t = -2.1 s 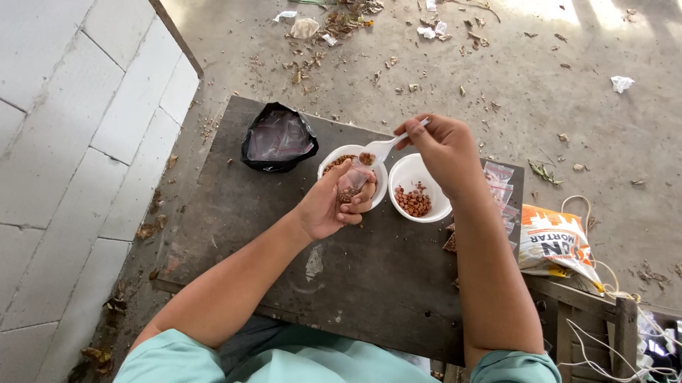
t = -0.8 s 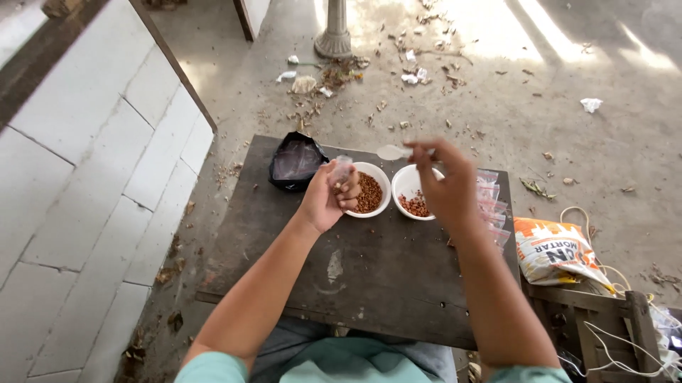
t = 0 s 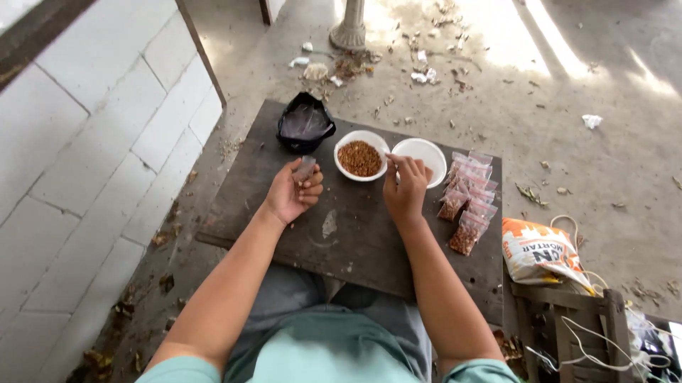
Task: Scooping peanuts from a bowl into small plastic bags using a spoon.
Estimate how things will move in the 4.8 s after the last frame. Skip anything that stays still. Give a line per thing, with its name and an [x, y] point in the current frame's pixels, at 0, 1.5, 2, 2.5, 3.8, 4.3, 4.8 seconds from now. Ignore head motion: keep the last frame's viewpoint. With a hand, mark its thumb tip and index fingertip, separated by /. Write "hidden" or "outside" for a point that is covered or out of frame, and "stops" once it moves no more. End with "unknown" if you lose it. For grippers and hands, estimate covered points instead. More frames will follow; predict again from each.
white plastic spoon: [390, 157] [380, 153] [377, 154] [372, 160] [374, 163] [375, 162] [376, 146]
small clear zip bag of peanuts: [305, 169] [310, 171] [308, 169] [311, 169] [313, 169] [314, 169] [330, 158]
left hand: [301, 159]/[316, 168] [308, 160]/[324, 172] [305, 159]/[322, 169] [310, 159]/[324, 170] [311, 158]/[326, 169] [312, 157]/[327, 169] [328, 142]/[346, 155]
right hand: [390, 160]/[386, 157] [376, 162]/[374, 157] [375, 163]/[372, 157] [377, 161]/[374, 162] [385, 158]/[379, 163] [383, 158]/[382, 160] [388, 136]/[382, 144]

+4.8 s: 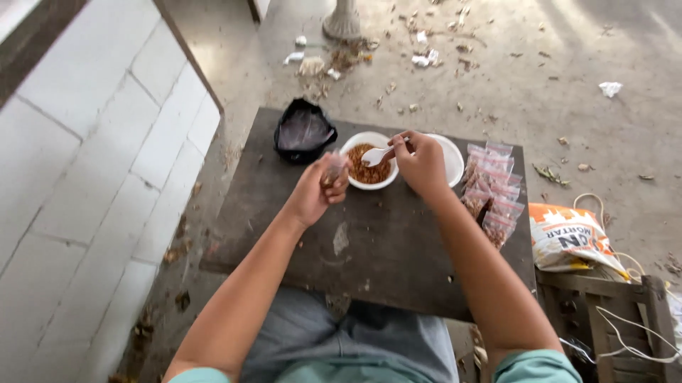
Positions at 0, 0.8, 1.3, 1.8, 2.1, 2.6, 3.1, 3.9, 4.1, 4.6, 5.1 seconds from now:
white plastic spoon: [384, 151] [398, 133] [401, 115] [381, 130] [376, 133] [373, 141] [392, 123] [384, 119] [384, 119] [385, 118] [379, 121]
small clear zip bag of peanuts: [334, 170] [351, 144] [365, 156] [366, 161] [363, 161] [359, 159] [357, 151] stops
left hand: [330, 153]/[351, 165] [344, 141]/[358, 143] [358, 140]/[382, 158] [360, 139]/[388, 158] [360, 137]/[385, 158] [346, 141]/[376, 164] [351, 140]/[368, 154] [359, 137]/[377, 153] stops
right hand: [396, 139]/[390, 149] [407, 119]/[402, 131] [415, 93]/[408, 107] [389, 115]/[383, 122] [384, 121]/[376, 120] [372, 143]/[373, 145] [401, 107]/[397, 116] [393, 101]/[388, 109] [393, 101]/[388, 108] [395, 101]/[390, 109] [386, 107]/[381, 109]

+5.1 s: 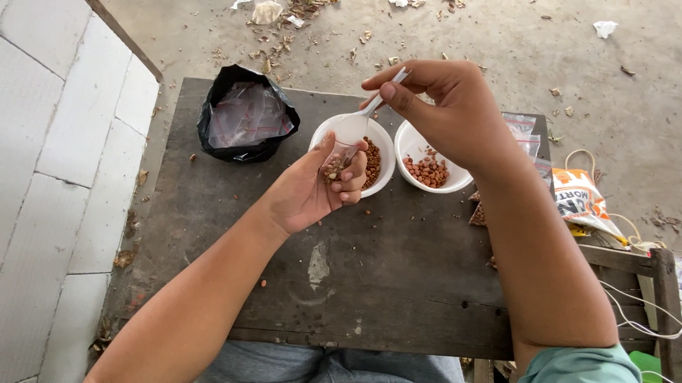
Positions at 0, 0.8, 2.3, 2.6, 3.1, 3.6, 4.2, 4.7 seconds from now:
white plastic spoon: [365, 113] [381, 119] [388, 89] [375, 106] [374, 108] [369, 112] [381, 101] [377, 112]
small clear zip bag of peanuts: [338, 160] [324, 145] [338, 157] [339, 160] [339, 160] [338, 160] [324, 146] [318, 142]
left hand: [332, 131]/[366, 151] [315, 116]/[347, 137] [333, 131]/[358, 150] [337, 134]/[363, 151] [337, 132]/[366, 155] [335, 132]/[367, 151] [316, 120]/[343, 148] [313, 118]/[342, 139]
right hand: [376, 88]/[366, 89] [385, 106]/[380, 114] [413, 57]/[395, 74] [391, 74]/[382, 92] [388, 76]/[379, 92] [387, 82]/[371, 87] [394, 79]/[384, 85] [388, 92]/[379, 102]

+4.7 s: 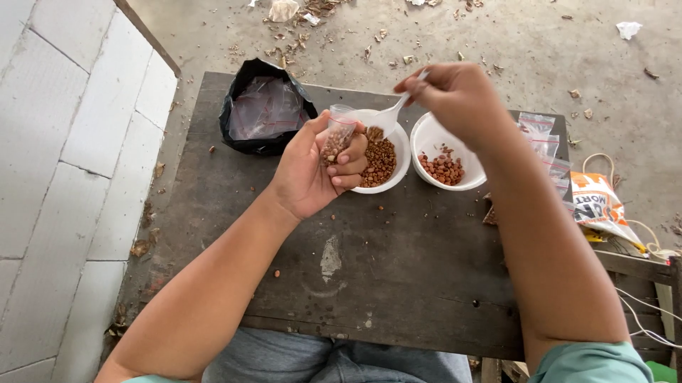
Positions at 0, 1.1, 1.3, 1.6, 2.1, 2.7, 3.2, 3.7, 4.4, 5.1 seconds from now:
white plastic spoon: [395, 109] [384, 102] [382, 104] [402, 73] [381, 125] [403, 91] [383, 105] [371, 111] [383, 108] [399, 106]
small clear zip bag of peanuts: [337, 136] [353, 149] [353, 147] [341, 138] [333, 132] [343, 142] [349, 150] [343, 148] [333, 134] [335, 136]
left hand: [332, 112]/[360, 133] [345, 120]/[377, 141] [343, 117]/[377, 140] [334, 112]/[364, 137] [314, 109]/[357, 125] [340, 119]/[365, 140] [349, 124]/[374, 148] [340, 121]/[370, 144] [327, 117]/[353, 137] [326, 114]/[358, 137]
right hand: [407, 88]/[398, 99] [406, 79]/[386, 73] [402, 86]/[381, 81] [428, 50]/[405, 46] [381, 114]/[377, 125] [421, 61]/[407, 70] [399, 75]/[386, 81] [385, 97]/[367, 87] [394, 95]/[381, 96] [409, 80]/[397, 82]

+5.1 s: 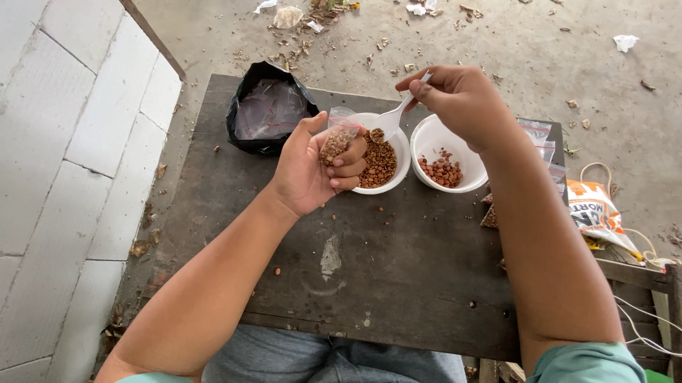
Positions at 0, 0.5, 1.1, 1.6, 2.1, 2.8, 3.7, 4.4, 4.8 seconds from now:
white plastic spoon: [400, 110] [395, 94] [382, 105] [386, 90] [373, 134] [403, 88] [370, 106] [373, 133] [397, 100]
small clear zip bag of peanuts: [338, 136] [345, 142] [346, 149] [345, 144] [335, 135] [340, 142] [340, 144] [337, 137] [341, 143]
left hand: [329, 115]/[360, 138] [341, 122]/[365, 142] [345, 122]/[370, 146] [342, 120]/[370, 142] [322, 114]/[362, 129] [338, 123]/[362, 140] [334, 122]/[363, 139] [326, 116]/[366, 130] [336, 123]/[358, 145]
right hand: [410, 84]/[398, 86] [416, 69]/[400, 69] [401, 77]/[385, 79] [410, 70]/[389, 63] [373, 130]/[368, 131] [424, 62]/[409, 68] [391, 91]/[375, 85] [376, 130]/[369, 136] [411, 78]/[401, 83]

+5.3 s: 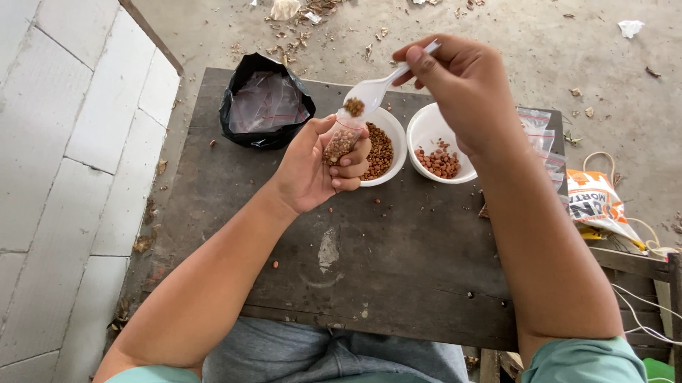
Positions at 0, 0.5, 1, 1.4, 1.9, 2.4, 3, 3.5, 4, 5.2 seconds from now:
white plastic spoon: [387, 82] [367, 91] [388, 76] [368, 129] [385, 100] [386, 81] [372, 92] [385, 93] [385, 109] [373, 92]
small clear zip bag of peanuts: [342, 139] [337, 138] [329, 126] [329, 126] [331, 127] [340, 136] [341, 136] [337, 132] [336, 134] [339, 140]
left hand: [339, 119]/[360, 142] [330, 116]/[360, 134] [320, 110]/[345, 128] [317, 111]/[351, 125] [324, 113]/[348, 130] [337, 117]/[361, 137] [336, 115]/[367, 132] [331, 111]/[361, 130] [332, 112]/[363, 133] [334, 117]/[365, 136]
right hand: [406, 52]/[395, 58] [388, 69]/[372, 62] [405, 54]/[394, 51] [369, 121]/[361, 125] [396, 76]/[388, 78] [408, 53]/[396, 55] [390, 67]/[375, 63] [397, 76]/[382, 75] [394, 88]/[385, 96] [389, 70]/[377, 69]

